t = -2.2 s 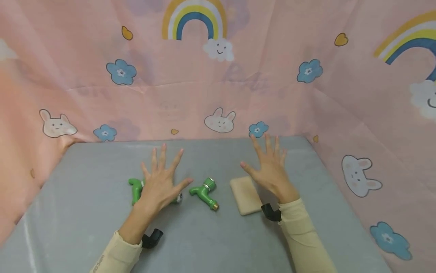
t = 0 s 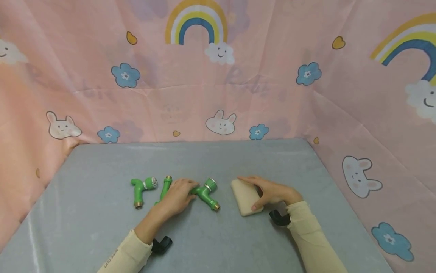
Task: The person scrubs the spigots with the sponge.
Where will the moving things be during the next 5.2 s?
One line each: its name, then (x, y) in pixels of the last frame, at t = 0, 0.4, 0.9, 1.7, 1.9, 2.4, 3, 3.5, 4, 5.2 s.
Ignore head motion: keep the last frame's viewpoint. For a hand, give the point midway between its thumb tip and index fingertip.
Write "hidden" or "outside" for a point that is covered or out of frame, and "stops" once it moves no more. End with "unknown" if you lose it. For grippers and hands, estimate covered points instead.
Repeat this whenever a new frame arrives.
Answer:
beige sponge: (246, 197) (246, 196) (246, 195) (243, 192) (241, 185) (242, 159) (222, 165) (213, 175) (216, 174) (218, 172)
green spigot: (205, 193) (205, 193) (208, 192) (196, 184) (193, 181) (197, 180) (198, 174) stops
left hand: (204, 190) (204, 190) (207, 186) (199, 173) (196, 170) (199, 171) (201, 171) stops
right hand: (250, 191) (251, 191) (251, 190) (249, 186) (248, 178) (250, 159) (231, 168) (221, 174) (225, 174) (226, 174)

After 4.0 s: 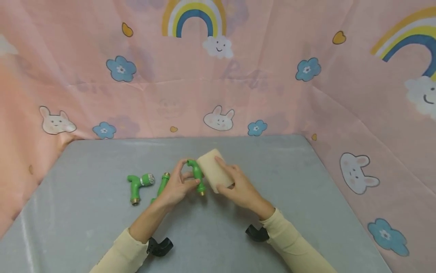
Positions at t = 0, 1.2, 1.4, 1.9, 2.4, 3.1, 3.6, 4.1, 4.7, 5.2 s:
beige sponge: (215, 171) (216, 169) (222, 166) (217, 168) (225, 166) (235, 167) (226, 168) (217, 169) (222, 162) (227, 159)
green spigot: (198, 174) (196, 173) (196, 172) (200, 177) (202, 174) (203, 172) (200, 169) (199, 177) (200, 167) (199, 165)
right hand: (223, 171) (224, 171) (229, 168) (225, 169) (232, 168) (241, 167) (233, 169) (225, 172) (230, 166) (233, 164)

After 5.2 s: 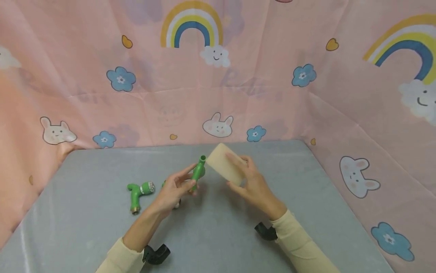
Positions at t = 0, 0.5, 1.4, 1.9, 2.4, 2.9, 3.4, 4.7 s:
beige sponge: (226, 165) (224, 167) (228, 167) (230, 162) (226, 166) (225, 168) (226, 170) (225, 177)
green spigot: (199, 171) (194, 167) (198, 171) (200, 175) (201, 178) (202, 180) (203, 182) (196, 183)
right hand: (232, 169) (231, 170) (233, 170) (235, 167) (232, 168) (233, 169) (235, 169) (234, 179)

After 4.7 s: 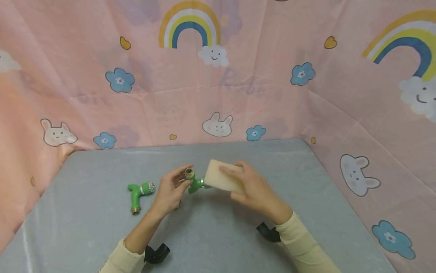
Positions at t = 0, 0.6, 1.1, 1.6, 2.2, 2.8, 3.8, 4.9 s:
beige sponge: (224, 177) (215, 178) (217, 178) (223, 176) (220, 178) (213, 178) (213, 176) (219, 173)
green spigot: (196, 183) (191, 185) (193, 187) (193, 186) (196, 183) (205, 193) (202, 194) (196, 183)
left hand: (199, 173) (198, 170) (198, 169) (198, 170) (203, 176) (207, 180) (210, 186) (205, 182)
right hand: (233, 178) (223, 180) (225, 179) (230, 178) (228, 180) (222, 179) (223, 176) (226, 173)

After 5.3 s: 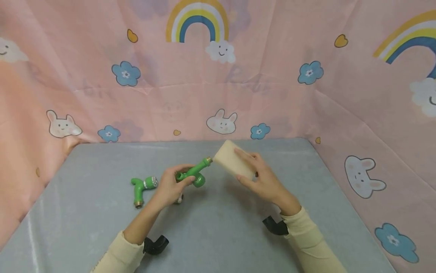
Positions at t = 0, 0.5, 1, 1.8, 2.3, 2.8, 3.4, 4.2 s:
beige sponge: (235, 161) (225, 162) (222, 163) (229, 159) (225, 165) (221, 176) (219, 176) (222, 179)
right hand: (241, 164) (234, 167) (232, 166) (239, 162) (233, 168) (229, 179) stops

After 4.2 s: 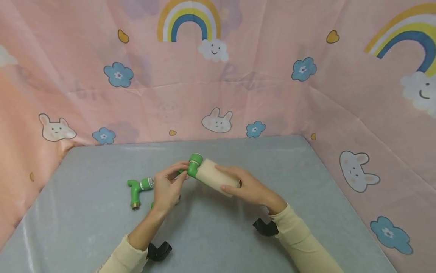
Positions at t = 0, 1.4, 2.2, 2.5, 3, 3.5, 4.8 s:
beige sponge: (218, 177) (231, 173) (230, 173) (230, 174) (227, 175) stops
green spigot: (193, 168) (201, 188) (197, 192) (194, 195) stops
green spigot: (154, 205) (154, 205) (154, 205) (154, 205) (154, 205) (154, 205) (153, 193)
left hand: (195, 170) (203, 184) (201, 188) (201, 184) (186, 173) (174, 185) (173, 192)
right hand: (225, 176) (240, 171) (238, 171) (238, 172) (235, 172) (231, 175) (231, 175)

